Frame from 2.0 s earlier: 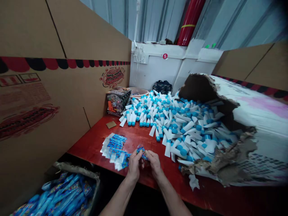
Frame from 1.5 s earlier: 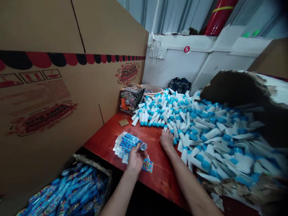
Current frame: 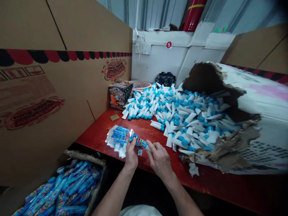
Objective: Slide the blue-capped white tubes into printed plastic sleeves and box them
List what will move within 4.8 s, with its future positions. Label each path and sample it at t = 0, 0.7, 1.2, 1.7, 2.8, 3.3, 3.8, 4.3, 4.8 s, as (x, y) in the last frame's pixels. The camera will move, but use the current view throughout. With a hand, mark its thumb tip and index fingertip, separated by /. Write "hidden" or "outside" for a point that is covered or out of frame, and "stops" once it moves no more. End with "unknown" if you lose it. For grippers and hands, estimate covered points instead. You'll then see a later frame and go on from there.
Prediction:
blue printed plastic sleeve: (139, 142) (134, 141) (134, 145) (123, 158) (86, 181) hidden hidden hidden hidden
white tube with blue cap: (149, 149) (143, 148) (135, 146) (123, 158) (86, 182) hidden hidden hidden hidden
blue printed plastic sleeve: hidden hidden hidden (134, 150) (139, 145) (134, 157) (141, 145) (136, 133) (135, 133)
left hand: (137, 139)/(138, 138) (135, 139)/(143, 140) (134, 141)/(135, 138) (126, 156)/(125, 151) (86, 174)/(87, 169) (128, 163)/(130, 156) (142, 144)/(141, 146) (138, 136)/(138, 135) (136, 133)/(135, 134)
right hand: (148, 150)/(147, 140) (147, 150)/(146, 156) (140, 151)/(141, 157) (130, 164)/(132, 173) (144, 146)/(145, 145) (140, 158)/(140, 153) (143, 144)/(145, 152) (141, 135)/(141, 140) (153, 128)/(153, 126)

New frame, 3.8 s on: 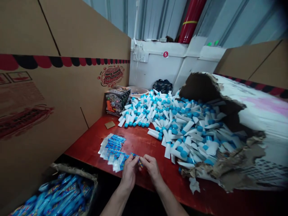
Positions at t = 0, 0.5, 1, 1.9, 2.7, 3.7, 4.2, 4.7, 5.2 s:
blue printed plastic sleeve: (137, 160) (133, 144) (131, 144) (126, 159) (132, 164) (131, 161) (134, 170) (132, 179) (71, 193)
white tube with blue cap: (155, 135) (155, 135) (153, 134) (154, 153) (153, 167) (146, 173) (135, 167) (133, 174) (75, 190)
left hand: (139, 157)/(138, 159) (134, 148)/(135, 146) (132, 144)/(131, 145) (128, 155)/(127, 156) (133, 160)/(132, 159) (137, 160)/(141, 160) (134, 162)/(136, 158) (131, 169)/(131, 168) (85, 188)/(81, 182)
right hand: (140, 158)/(142, 166) (138, 146)/(138, 152) (151, 138)/(151, 135) (155, 149)/(155, 149) (158, 174)/(158, 168) (150, 180)/(149, 181) (142, 176)/(142, 176) (136, 184)/(134, 188) (131, 168)/(132, 168)

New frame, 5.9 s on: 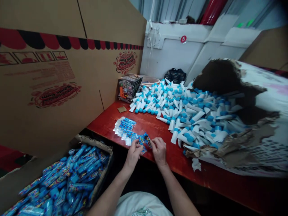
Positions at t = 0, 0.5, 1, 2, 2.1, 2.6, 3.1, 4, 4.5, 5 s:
blue printed plastic sleeve: (145, 140) (147, 139) (140, 133) (145, 137) (142, 137) (139, 137) (138, 133) (141, 139) (143, 143) (104, 153)
white tube with blue cap: (163, 120) (163, 120) (163, 117) (163, 138) (162, 140) (157, 143) (152, 143) (144, 143) (143, 143) (104, 153)
left hand: (143, 146)/(141, 141) (151, 137)/(150, 140) (139, 128)/(139, 129) (148, 135)/(148, 135) (148, 135)/(149, 136) (149, 135)/(152, 136) (147, 131)/(157, 135) (140, 129)/(142, 128) (145, 140)/(145, 139) (105, 148)/(108, 149)
right hand: (151, 141)/(150, 144) (153, 140)/(154, 147) (161, 121)/(159, 119) (160, 139)/(163, 136) (159, 141)/(162, 137) (162, 146)/(159, 151) (155, 146)/(152, 151) (151, 147)/(147, 152) (148, 149)/(147, 157) (143, 141)/(143, 141)

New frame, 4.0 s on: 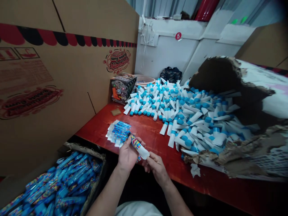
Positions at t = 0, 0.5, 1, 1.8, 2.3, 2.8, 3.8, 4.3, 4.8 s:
blue printed plastic sleeve: (136, 144) (139, 148) (98, 161) (60, 171) stops
white tube with blue cap: (140, 149) (139, 148) (97, 161) (60, 171) stops
blue printed plastic sleeve: hidden hidden (136, 149) (135, 149) (136, 150) (138, 149) (142, 132) (138, 124) (132, 124)
left hand: (134, 137)/(136, 135) (139, 148)/(140, 147) (96, 158)/(99, 160) (124, 159)/(125, 156) (127, 159)/(128, 157) (141, 151)/(139, 147) (142, 127)/(142, 127) (139, 121)/(138, 124) (131, 121)/(132, 124)
right hand: (146, 156)/(142, 161) (143, 158)/(142, 167) (139, 148)/(138, 147) (138, 148)/(137, 147) (139, 150)/(139, 149) (144, 150)/(141, 149) (146, 129)/(147, 136) (141, 124)/(145, 130) (153, 117)/(153, 115)

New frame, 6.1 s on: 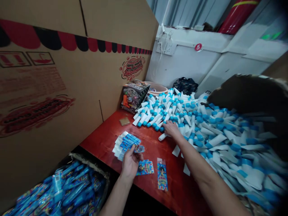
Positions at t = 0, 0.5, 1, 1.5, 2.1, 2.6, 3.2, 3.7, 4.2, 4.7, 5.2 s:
blue printed plastic sleeve: (138, 149) (136, 154) (145, 165) (152, 172) (153, 168) (152, 162) (154, 180) (151, 183) (143, 186) (101, 189) (128, 198)
white tube with blue cap: (167, 125) (155, 159) (162, 174) (167, 183) (165, 184) (161, 182) (159, 191) (151, 183) (143, 186) (101, 189) (128, 198)
left hand: (136, 144)/(137, 149) (134, 149)/(134, 151) (143, 160)/(141, 158) (150, 167)/(149, 165) (162, 175)/(159, 175) (160, 174)/(164, 173) (151, 166)/(155, 169) (149, 175)/(153, 176) (142, 179)/(144, 180) (112, 196)/(108, 176) (130, 199)/(130, 189)
right hand: (165, 129)/(163, 127) (152, 164)/(150, 153) (163, 178)/(158, 166) (169, 186)/(163, 169) (168, 190)/(163, 174) (166, 187)/(163, 189) (165, 208)/(164, 204) (156, 197)/(154, 198) (149, 198)/(150, 208) (163, 188)/(161, 184) (136, 211)/(135, 200)

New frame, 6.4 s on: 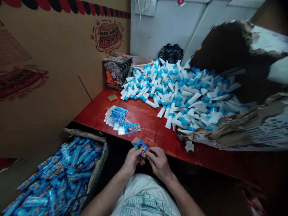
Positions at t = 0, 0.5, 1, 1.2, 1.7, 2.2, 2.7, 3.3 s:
blue printed plastic sleeve: (140, 146) (140, 147) (139, 135) (138, 126) (125, 118) (128, 123) (130, 125) (133, 126)
white tube with blue cap: (150, 103) (150, 103) (150, 103) (150, 103) (148, 101) (148, 119) (147, 116) (151, 114)
left hand: (142, 148)/(144, 151) (138, 146)/(140, 146) (140, 135)/(141, 136) (138, 126)/(139, 128) (124, 117)/(125, 117) (128, 122)/(127, 122) (128, 123)/(127, 123) (129, 124)/(128, 123)
right hand: (151, 157)/(145, 152) (145, 148)/(144, 151) (143, 137)/(145, 144) (142, 130)/(144, 138) (147, 104)/(145, 103) (145, 117)/(144, 113) (146, 117)/(145, 115) (149, 114)/(150, 116)

